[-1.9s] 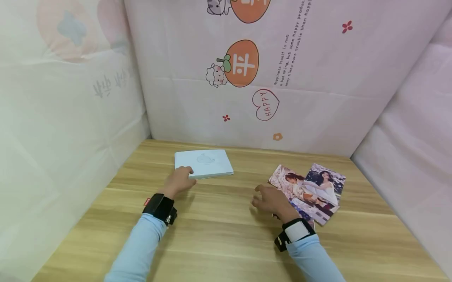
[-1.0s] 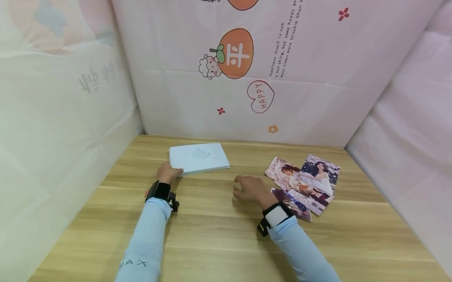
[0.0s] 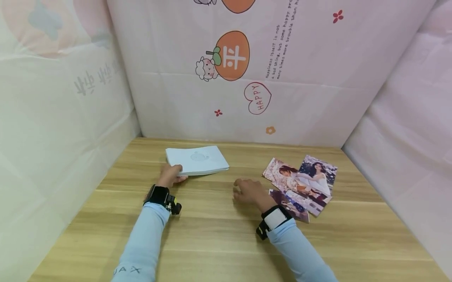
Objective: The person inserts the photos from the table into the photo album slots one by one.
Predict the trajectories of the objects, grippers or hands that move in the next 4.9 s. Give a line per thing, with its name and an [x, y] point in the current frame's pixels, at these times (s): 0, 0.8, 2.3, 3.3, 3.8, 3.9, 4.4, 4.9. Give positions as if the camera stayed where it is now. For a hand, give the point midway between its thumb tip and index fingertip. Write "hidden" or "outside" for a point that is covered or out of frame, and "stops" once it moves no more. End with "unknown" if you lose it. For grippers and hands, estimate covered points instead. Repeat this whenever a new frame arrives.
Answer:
light blue photo album: [198, 161] [211, 170] [231, 207] stops
left hand: [182, 168] [195, 177] [204, 215] [207, 205] [217, 222] [218, 224] [217, 220] [229, 220]
right hand: [239, 189] [263, 184] [272, 197] [273, 202] [273, 213] stops

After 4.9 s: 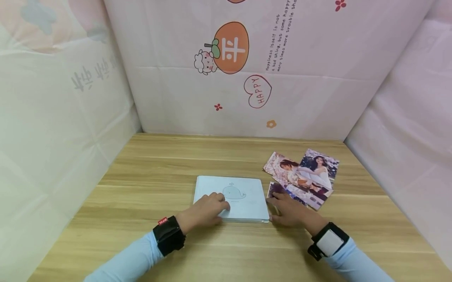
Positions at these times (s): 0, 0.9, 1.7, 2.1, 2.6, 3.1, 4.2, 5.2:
light blue photo album: [230, 199] [231, 196] [228, 197] [227, 196] [219, 194] [210, 192] [192, 196] [193, 196]
left hand: [229, 215] [230, 201] [216, 183] [210, 183] [175, 160] [163, 167] [161, 200] [177, 210]

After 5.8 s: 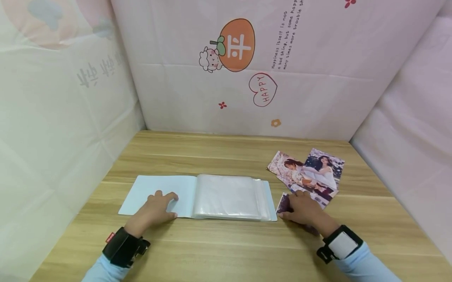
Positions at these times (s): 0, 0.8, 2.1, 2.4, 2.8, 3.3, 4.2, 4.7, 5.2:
small dark purple photo: [299, 212] [301, 217] [305, 218] [300, 212] [277, 202] [246, 207] [232, 203] [221, 200] [209, 190]
left hand: [181, 208] [182, 208] [189, 208] [195, 204] [209, 199] [223, 199] [216, 203] [208, 201] [194, 195]
right hand: [289, 211] [293, 209] [295, 201] [296, 193] [277, 182] [245, 186] [244, 187] [264, 203] unknown

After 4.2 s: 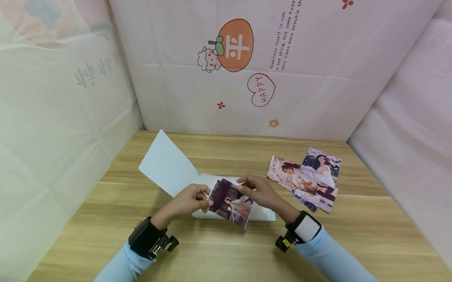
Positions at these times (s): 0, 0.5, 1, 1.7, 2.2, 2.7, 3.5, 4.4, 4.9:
small dark purple photo: [230, 203] [220, 200] [207, 190] [179, 186] [182, 187] [186, 187] [191, 190] [209, 191] [217, 191]
left hand: [215, 202] [207, 201] [192, 195] [166, 185] [169, 187] [172, 186] [176, 189] [194, 188] [200, 189]
right hand: [242, 187] [262, 203] unknown

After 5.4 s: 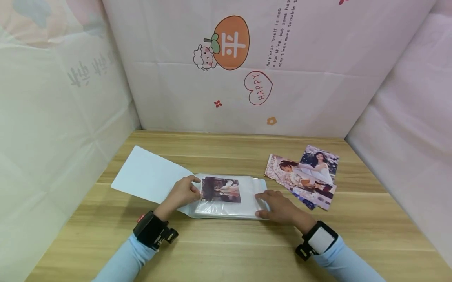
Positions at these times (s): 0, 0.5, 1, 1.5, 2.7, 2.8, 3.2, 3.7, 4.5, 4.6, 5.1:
small dark purple photo: [221, 190] [223, 190] [223, 190] [221, 193] [209, 173] [199, 175] [185, 178] [178, 176] [173, 181] [173, 183] [170, 187]
left hand: [203, 190] [206, 193] [214, 214] [211, 213] [199, 189] [196, 186] [177, 174] [146, 167] [139, 187] [139, 193] [142, 203]

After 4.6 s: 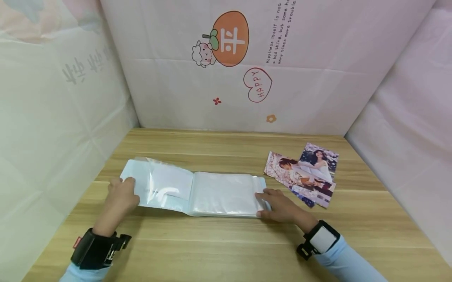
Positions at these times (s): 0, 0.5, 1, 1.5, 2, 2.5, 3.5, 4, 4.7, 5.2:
pink photo of woman with ponytail: [293, 171] [293, 171] [293, 171] [293, 171] [301, 181] [302, 184] [289, 185] [279, 170] [241, 179] [219, 186]
left hand: [138, 192] [140, 202] [140, 202] [141, 205] [144, 200] [148, 203] [155, 197] stops

